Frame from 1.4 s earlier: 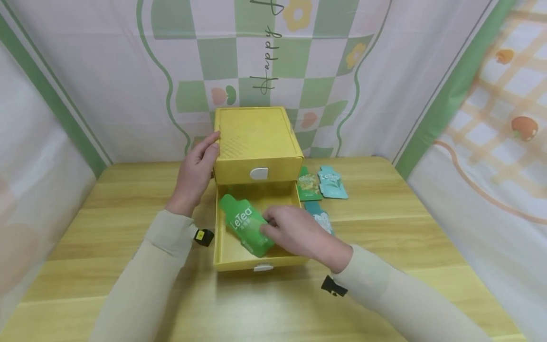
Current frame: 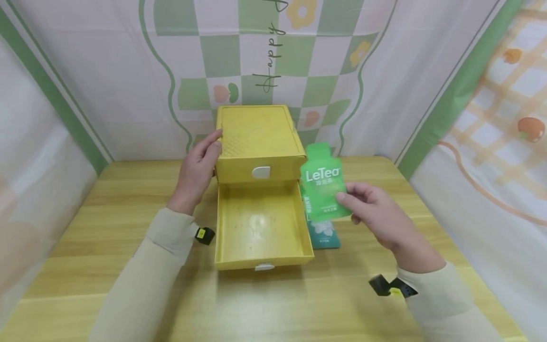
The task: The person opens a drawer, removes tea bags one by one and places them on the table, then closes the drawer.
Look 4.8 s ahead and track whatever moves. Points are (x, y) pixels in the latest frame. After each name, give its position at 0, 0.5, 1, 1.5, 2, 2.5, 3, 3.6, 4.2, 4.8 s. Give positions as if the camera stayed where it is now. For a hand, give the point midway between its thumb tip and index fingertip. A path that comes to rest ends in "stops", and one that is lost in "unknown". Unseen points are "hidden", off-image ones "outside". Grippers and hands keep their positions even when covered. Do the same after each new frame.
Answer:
bright green LeTea tea bag: (324, 184) (342, 188) (346, 200) (350, 214) (349, 220) stops
right hand: (348, 197) (366, 198) (369, 210) (370, 222) (370, 229) (372, 228) (373, 227) (374, 223) (362, 208) (338, 206)

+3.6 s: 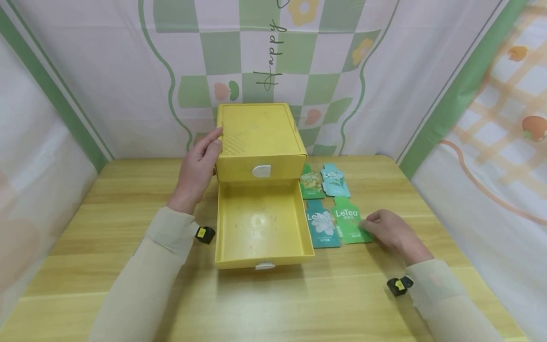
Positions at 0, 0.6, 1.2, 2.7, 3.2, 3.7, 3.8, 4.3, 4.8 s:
right hand: (376, 222) (363, 208) (340, 206) (281, 268) (275, 274) (277, 267) (278, 266) (278, 262) (278, 247)

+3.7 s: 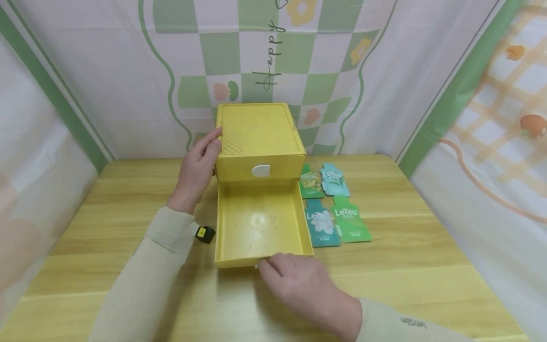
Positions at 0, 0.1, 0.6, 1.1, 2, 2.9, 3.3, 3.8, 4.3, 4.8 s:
yellow drawer with white handle: (262, 227) (262, 227) (263, 225) (262, 219) (260, 206) (256, 198) (254, 193) (254, 190) stops
right hand: (276, 265) (277, 265) (277, 261) (277, 245) (276, 222) (273, 196) (272, 189) (271, 185) (271, 185) (272, 190)

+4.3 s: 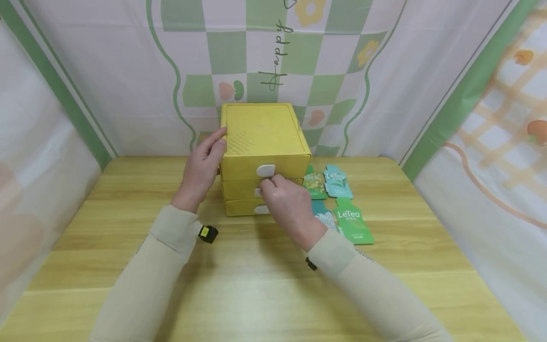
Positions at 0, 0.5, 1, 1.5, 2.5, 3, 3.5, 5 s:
yellow drawer with white handle: (260, 208) (260, 208) (260, 208) (258, 207) (260, 213) (262, 220) (263, 225) (266, 239)
right hand: (276, 185) (276, 191) (275, 207) (274, 209) (277, 220) (279, 232) (280, 244) (284, 278)

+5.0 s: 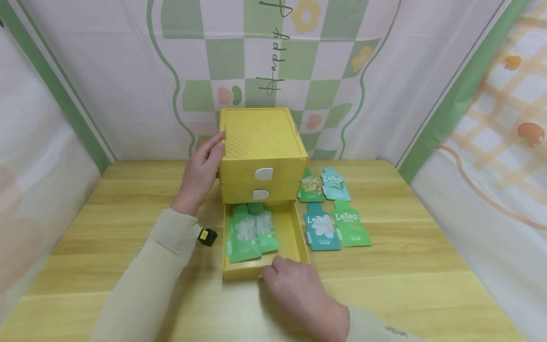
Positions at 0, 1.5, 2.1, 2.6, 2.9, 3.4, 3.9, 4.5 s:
right hand: (282, 279) (285, 293) (272, 276) (263, 245) (265, 239) (265, 246) (263, 247) (259, 244)

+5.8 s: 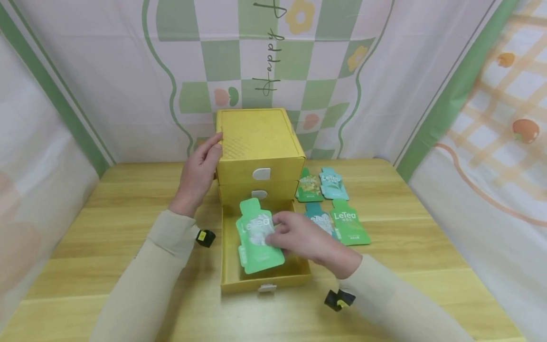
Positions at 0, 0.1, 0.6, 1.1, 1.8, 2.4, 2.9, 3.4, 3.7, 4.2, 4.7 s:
mint green tea bag with white flower: (258, 237) (263, 238) (292, 238) (328, 245) (337, 279) (338, 291) stops
right hand: (278, 231) (282, 234) (316, 240) (348, 248) (356, 278) (357, 287) (357, 285) (359, 284) (359, 281) (357, 277) (345, 244)

